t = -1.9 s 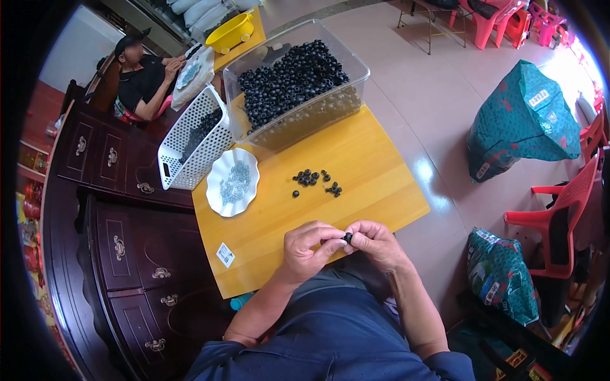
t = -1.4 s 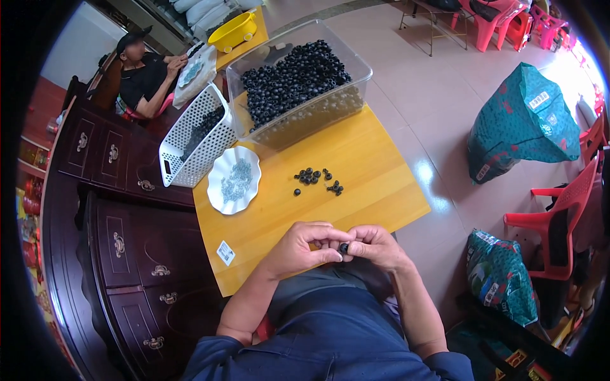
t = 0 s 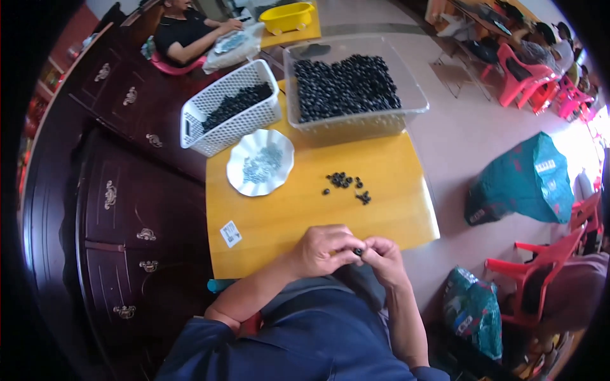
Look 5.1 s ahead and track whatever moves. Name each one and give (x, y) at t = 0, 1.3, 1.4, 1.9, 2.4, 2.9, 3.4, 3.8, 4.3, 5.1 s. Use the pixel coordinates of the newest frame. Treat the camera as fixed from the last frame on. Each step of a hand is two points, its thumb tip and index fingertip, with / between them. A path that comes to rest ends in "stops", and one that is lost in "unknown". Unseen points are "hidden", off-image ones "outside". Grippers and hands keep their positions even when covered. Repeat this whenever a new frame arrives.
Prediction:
round black plastic piece: (358, 251) (347, 250) (345, 240) (245, 135) hidden hidden hidden hidden hidden hidden
round black plastic piece: hidden hidden hidden hidden hidden hidden (360, 225) (365, 233) (369, 235) (366, 231)
left hand: (359, 259)/(363, 248) (346, 252)/(352, 241) (344, 247)/(351, 235) (246, 141)/(246, 131) (313, 182)/(315, 179) (346, 193)/(344, 186) (355, 226)/(357, 218) (353, 210)/(356, 203) (353, 200)/(355, 195) (352, 229)/(352, 226)
right hand: (364, 251)/(359, 250) (359, 246)/(348, 244) (355, 241)/(347, 241) (369, 229)/(362, 230) (367, 229)/(359, 230) (367, 233)/(358, 232) (369, 231)/(359, 228) (371, 233)/(361, 231) (374, 236)/(366, 232) (370, 233)/(364, 225)

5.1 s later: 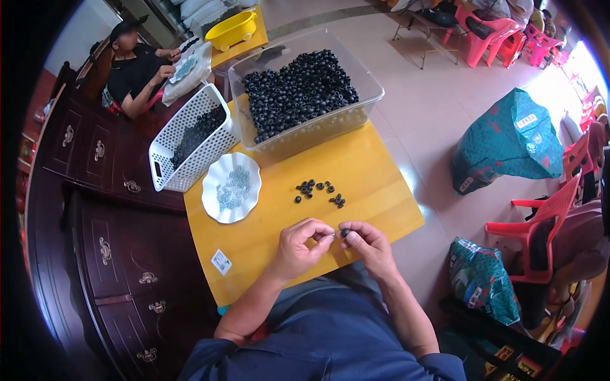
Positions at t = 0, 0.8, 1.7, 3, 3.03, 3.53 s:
left hand: (329, 236)/(328, 233) (330, 238)/(328, 235) (330, 238)/(330, 234) (336, 241)/(333, 235) (335, 241)/(333, 234) (330, 206)/(330, 197)

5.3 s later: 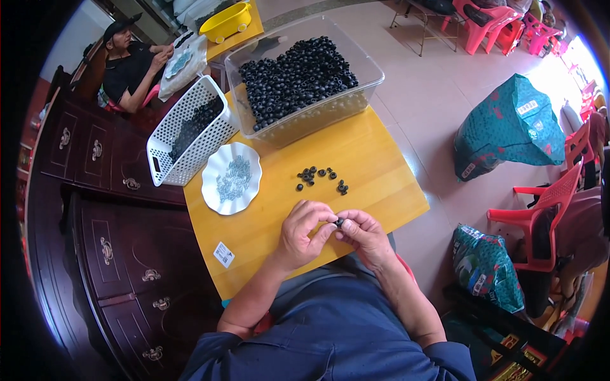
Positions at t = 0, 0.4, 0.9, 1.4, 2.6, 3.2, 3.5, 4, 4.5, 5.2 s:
round black plastic piece: (339, 222) (339, 223) (339, 224) (339, 222) (335, 232) (336, 229) (336, 227) (322, 235) (306, 235) (301, 235)
left hand: (333, 225)/(331, 219) (332, 223)/(330, 218) (331, 229)/(333, 224) (332, 228)/(333, 221) (333, 238)/(336, 227) (336, 239)/(338, 225) (338, 237)/(338, 223) (323, 243)/(320, 234) (309, 242)/(305, 233) (307, 243)/(297, 230)
right hand: (346, 222)/(338, 216) (347, 222)/(337, 218) (348, 221)/(337, 219) (348, 218)/(337, 215) (343, 226)/(340, 222) (342, 222)/(344, 221) (342, 223)/(346, 216) (328, 230)/(331, 224) (313, 228)/(316, 225) (308, 226)/(307, 224)

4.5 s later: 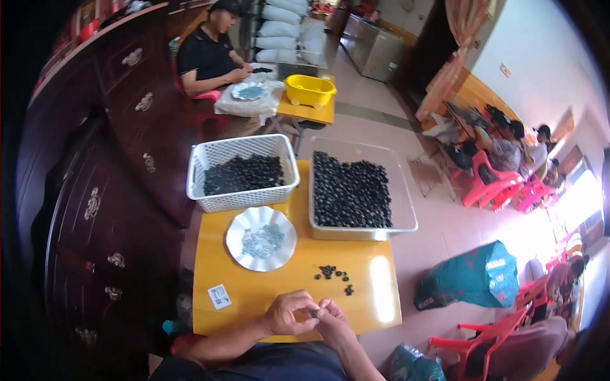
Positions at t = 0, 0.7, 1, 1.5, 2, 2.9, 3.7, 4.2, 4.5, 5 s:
round black plastic piece: (314, 313) (312, 312) (318, 316) (327, 316) (332, 320) (339, 325) (239, 182) hidden hidden hidden
left hand: (316, 320)/(318, 312) (317, 320)/(315, 308) (323, 322)/(323, 314) (330, 323)/(331, 313) (338, 327)/(338, 319) (358, 333)/(358, 325) (244, 189)/(244, 170) (320, 276)/(323, 269) (320, 285)/(324, 279) (260, 246)/(256, 235)
right hand: (320, 310)/(321, 308) (319, 308)/(317, 306) (327, 311)/(323, 309) (332, 313)/(323, 315) (339, 315)/(329, 318) (347, 313)/(339, 320) (339, 313)/(338, 317) (335, 312)/(333, 316) (333, 312)/(331, 316) (318, 307)/(323, 302)

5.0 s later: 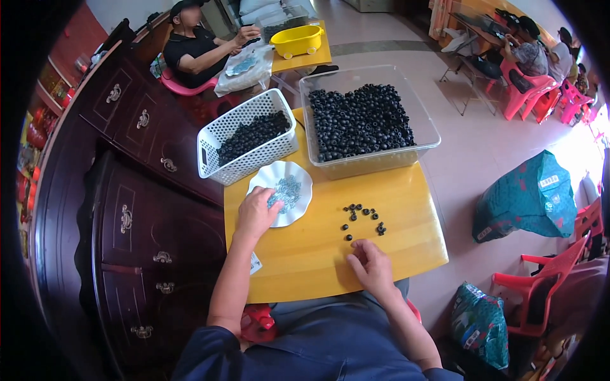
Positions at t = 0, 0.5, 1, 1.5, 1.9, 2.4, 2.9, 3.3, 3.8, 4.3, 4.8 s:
small black plastic plug: hidden hidden hidden (365, 214) (347, 235) (345, 246) (347, 249) (348, 245) (353, 246) stops
left hand: (281, 204)/(274, 193) (289, 207)/(288, 201) (292, 211)/(292, 205) (321, 229)/(321, 223) (339, 238)/(338, 220) (340, 245)/(338, 227) (341, 248)/(340, 230) (343, 245)/(339, 220) (351, 246)/(350, 226) stops
right hand: (350, 255)/(355, 249) (348, 245)/(351, 239) (372, 219)/(374, 210) (367, 220)/(370, 212) (350, 240)/(351, 234) (347, 252)/(348, 243) (348, 254)/(350, 248) (348, 250)/(350, 243) stops

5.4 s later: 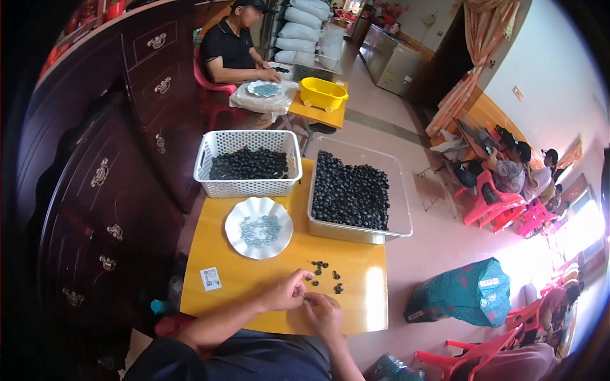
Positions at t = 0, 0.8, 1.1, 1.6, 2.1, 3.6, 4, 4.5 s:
small black plastic plug: (305, 298) (306, 298) (306, 299) (305, 298) (305, 299) (328, 296) (313, 284) hidden
left hand: (304, 298)/(312, 278) (304, 300)/(309, 277) (305, 300)/(309, 278) (304, 301)/(312, 280) (305, 301)/(312, 278) (303, 287)/(305, 283) (266, 256)/(269, 248) (259, 246)/(260, 236)
right hand: (305, 303)/(309, 297) (306, 302)/(310, 296) (306, 304)/(309, 297) (304, 304)/(308, 298) (304, 305)/(307, 298) (326, 299)/(329, 294) (320, 285)/(323, 277) (314, 276)/(315, 273)

